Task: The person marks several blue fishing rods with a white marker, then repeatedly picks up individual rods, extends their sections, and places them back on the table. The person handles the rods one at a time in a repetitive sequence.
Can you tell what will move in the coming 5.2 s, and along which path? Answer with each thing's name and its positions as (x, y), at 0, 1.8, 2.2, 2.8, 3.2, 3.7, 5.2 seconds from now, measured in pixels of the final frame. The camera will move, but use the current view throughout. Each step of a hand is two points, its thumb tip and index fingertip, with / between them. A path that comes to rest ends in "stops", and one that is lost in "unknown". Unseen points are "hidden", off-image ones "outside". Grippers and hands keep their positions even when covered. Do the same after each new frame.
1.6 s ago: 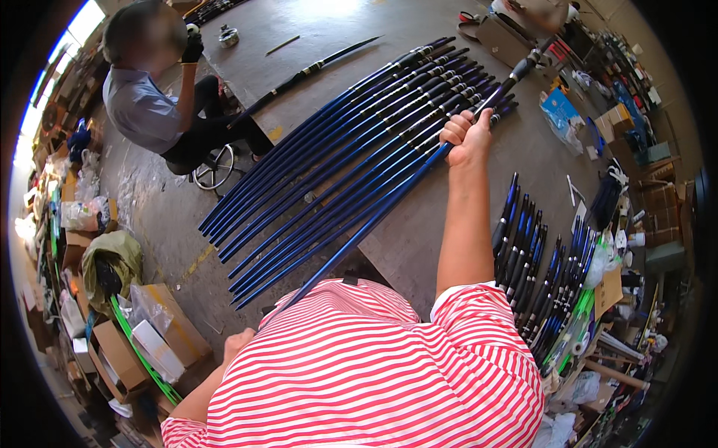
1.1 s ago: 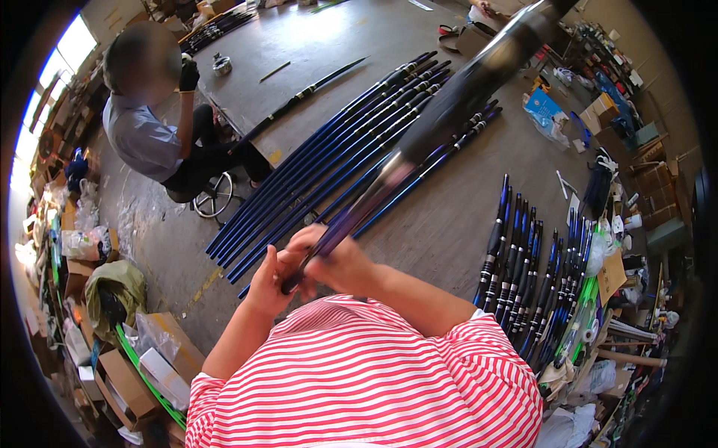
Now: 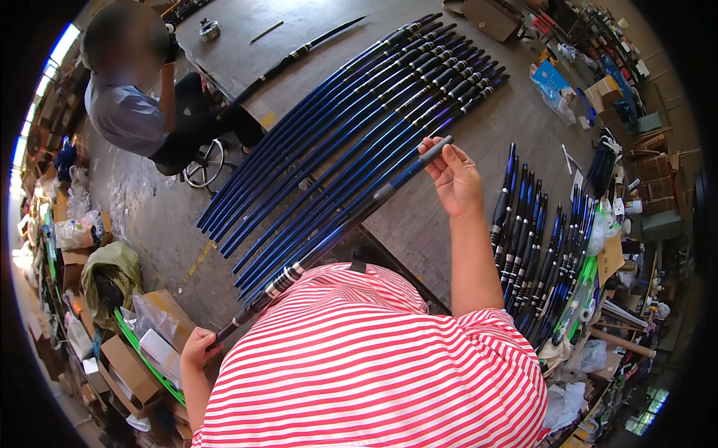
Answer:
blue telescopic fishing rod: (325, 242) (479, 238) (472, 228) (479, 205) stops
blue telescopic fishing rod: (376, 179) (376, 179) (379, 185) (391, 186) (409, 176) (443, 119) (326, 236)
left hand: (214, 334)/(218, 348) (285, 234)/(281, 226) (263, 297)/(259, 294) (253, 319)/(251, 315) (270, 318)/(258, 326) (288, 264)/(299, 284) (203, 340)/(213, 353)
right hand: (448, 146)/(439, 141) (442, 326)/(448, 319) (461, 268)/(470, 258) (449, 127)/(437, 128) (481, 106)/(462, 110) (455, 129)/(404, 166) (430, 149)/(423, 154)

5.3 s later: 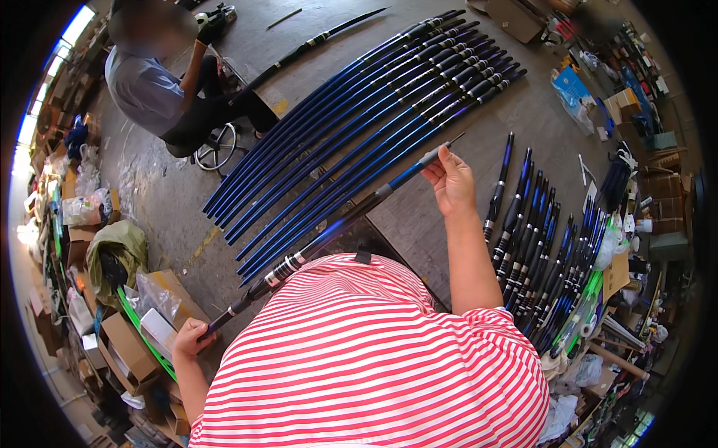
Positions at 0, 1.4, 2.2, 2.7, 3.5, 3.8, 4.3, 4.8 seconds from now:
blue telescopic fishing rod: (331, 232) (310, 59) stops
blue telescopic fishing rod: (309, 96) (309, 96) (306, 91) (382, 142) (427, 170) (456, 100) (382, 154) (338, 221)
left hand: (203, 326)/(211, 338) (265, 103)/(257, 103) (222, 203)/(219, 212) (235, 302)/(235, 294) (273, 310)/(270, 315) (267, 223)/(297, 240) (254, 261)/(259, 284) (225, 305)/(229, 322)
right hand: (444, 148)/(438, 154) (407, 209)/(410, 211) (404, 202)/(409, 203) (454, 75)/(440, 74) (533, 84)/(510, 101) (450, 122)/(395, 147) (438, 155)/(410, 126) (440, 143)/(429, 138)

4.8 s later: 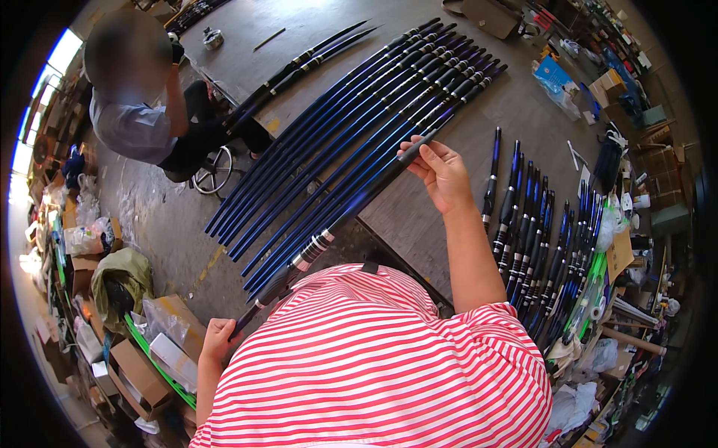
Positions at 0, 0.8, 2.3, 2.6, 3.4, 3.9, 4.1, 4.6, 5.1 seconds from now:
blue telescopic fishing rod: (337, 226) (326, 237) (296, 82) stops
blue telescopic fishing rod: (309, 110) (309, 110) (309, 110) (283, 113) (398, 166) (407, 112) (381, 110) (343, 220) (316, 235)
left hand: (233, 319)/(238, 336) (210, 328)/(216, 343) (235, 196)/(233, 199) (216, 216)/(213, 214) (250, 327)/(243, 324) (257, 261)/(281, 277) (263, 239)/(296, 249) (235, 311)/(236, 329) (201, 326)/(205, 340)
right hand: (426, 143)/(415, 139) (446, 140)/(438, 134) (401, 221)/(403, 219) (398, 217)/(401, 216) (476, 90)/(458, 95) (411, 131)/(367, 167) (297, 270)/(285, 231) (466, 135)/(431, 128) (446, 142)/(437, 144)

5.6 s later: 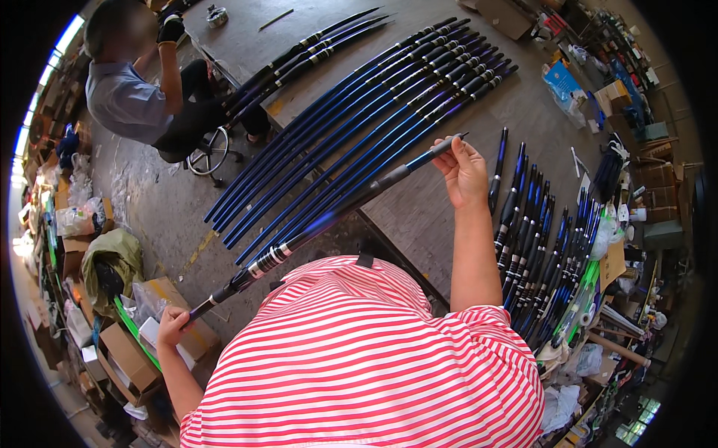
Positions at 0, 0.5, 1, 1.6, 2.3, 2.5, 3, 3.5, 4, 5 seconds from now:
blue telescopic fishing rod: (317, 227) (324, 240) (331, 261) (395, 254) (500, 249) (495, 227) stops
blue telescopic fishing rod: (314, 101) (314, 101) (314, 101) (314, 101) (314, 101) (314, 101) (303, 113) (323, 129) (388, 156) (443, 121)
left hand: (186, 314)/(191, 327) (173, 313)/(175, 324) (159, 267)/(155, 276) (204, 102)/(208, 82) (258, 203)/(261, 198) (258, 254)/(254, 251) (216, 209)/(214, 204) (234, 263)/(229, 275) (239, 320)/(229, 317) (249, 210)/(301, 226)
right hand: (459, 139)/(450, 140) (486, 147)/(478, 137) (461, 224)/(444, 240) (466, 310)/(440, 309) (466, 329)/(466, 322) (480, 309)/(479, 305) (419, 205)/(418, 203) (410, 129)/(403, 132) (468, 73)/(456, 72) (341, 224)/(321, 204)

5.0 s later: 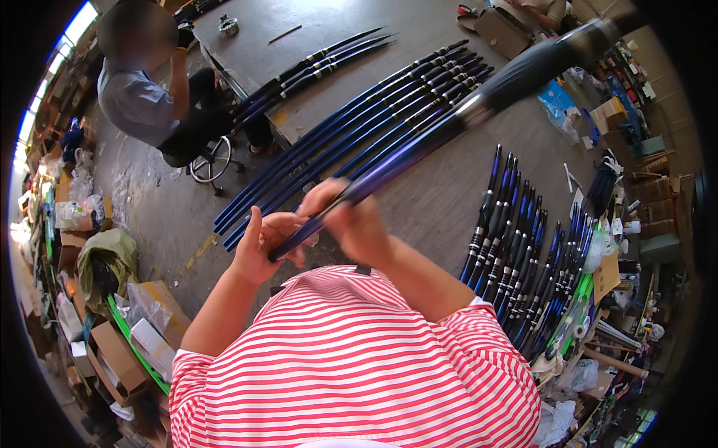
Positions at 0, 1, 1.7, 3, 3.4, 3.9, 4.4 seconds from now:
blue telescopic fishing rod: (438, 134) (326, 241) (323, 246) (308, 119) (321, 84) (314, 87) (314, 87)
left hand: (254, 208)/(303, 228) (195, 309)/(199, 326) (186, 312)/(190, 328) (240, 184)/(235, 190) (272, 129)/(263, 136) (233, 207)/(232, 211) (244, 222)/(241, 227)
right hand: (341, 221)/(324, 203) (454, 169)/(442, 163) (475, 169)/(467, 167) (395, 230)/(397, 228) (396, 233)/(398, 231) (395, 234)/(397, 231) (396, 228)/(397, 226)

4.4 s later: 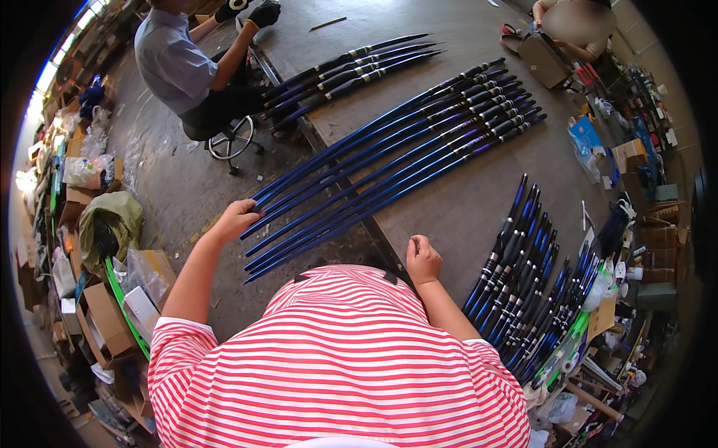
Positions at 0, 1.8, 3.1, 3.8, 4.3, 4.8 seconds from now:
blue telescopic fishing rod: (365, 140) (404, 237) (356, 244) (345, 277) (469, 257) (479, 257)
blue telescopic fishing rod: hidden (376, 129) (376, 129) (376, 129) (376, 129) (355, 135)
left hand: (261, 213)/(258, 217) (261, 266)/(256, 287) (194, 283)/(192, 299) (211, 170)/(201, 171) (323, 182)/(329, 169) (246, 201)/(245, 204)
right hand: (413, 241)/(415, 239) (535, 233)/(505, 196) (507, 203)/(495, 189) (444, 324)/(431, 322) (438, 349)/(435, 339) (437, 333)/(451, 330)

